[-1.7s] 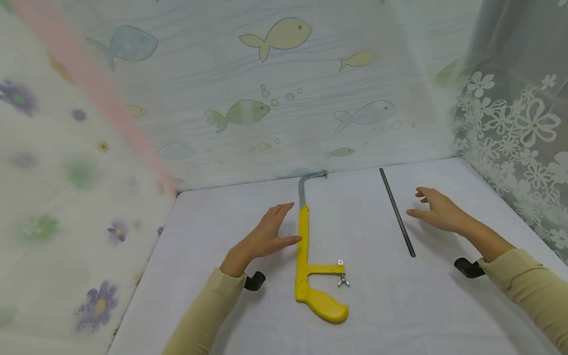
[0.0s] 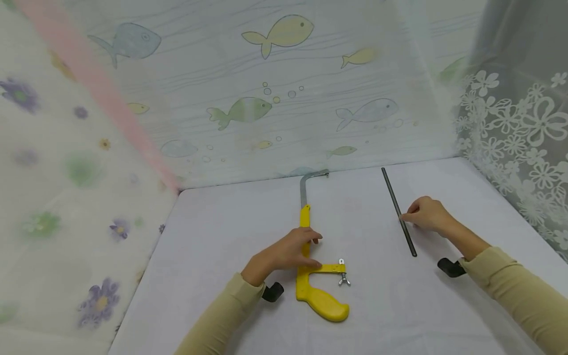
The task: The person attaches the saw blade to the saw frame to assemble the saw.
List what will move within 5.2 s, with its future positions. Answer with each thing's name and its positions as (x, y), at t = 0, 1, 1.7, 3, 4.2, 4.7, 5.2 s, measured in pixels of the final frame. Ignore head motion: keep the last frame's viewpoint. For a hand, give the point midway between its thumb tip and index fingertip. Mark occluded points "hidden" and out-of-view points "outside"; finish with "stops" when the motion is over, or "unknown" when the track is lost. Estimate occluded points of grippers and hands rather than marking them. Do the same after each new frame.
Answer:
dark metal hacksaw blade: (399, 212) (398, 213) (397, 211) (385, 211) (363, 213) (357, 214) (351, 214)
left hand: (319, 253) (327, 269) stops
right hand: (402, 216) (400, 222) (398, 220) (386, 222) (364, 224) (358, 223) (352, 224)

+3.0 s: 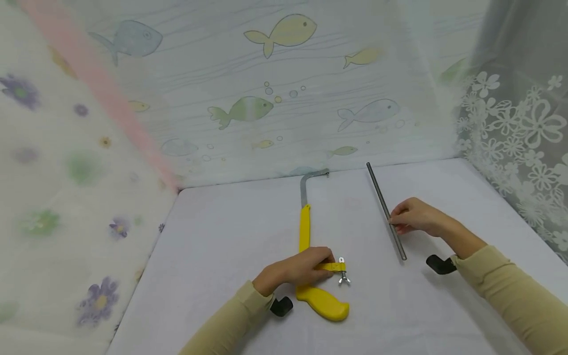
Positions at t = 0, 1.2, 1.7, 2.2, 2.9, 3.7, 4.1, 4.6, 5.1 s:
dark metal hacksaw blade: (386, 211) (364, 213) (358, 214) (351, 214) (347, 214) (343, 215) (342, 215) (337, 216) (335, 216)
right hand: (387, 222) (365, 224) (359, 223) (353, 224) (347, 223) (344, 225) (343, 225) (337, 226) (335, 228)

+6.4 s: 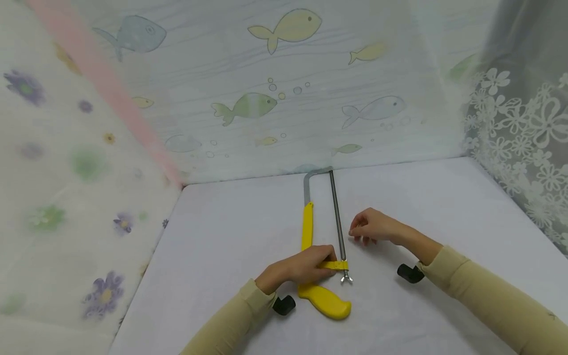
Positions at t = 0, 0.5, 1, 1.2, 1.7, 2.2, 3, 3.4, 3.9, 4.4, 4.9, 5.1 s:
right hand: (348, 234) (347, 259) (349, 276) (349, 278) (346, 285) (346, 285) (348, 285) (346, 285) (346, 285) (352, 284) (347, 288) (346, 287)

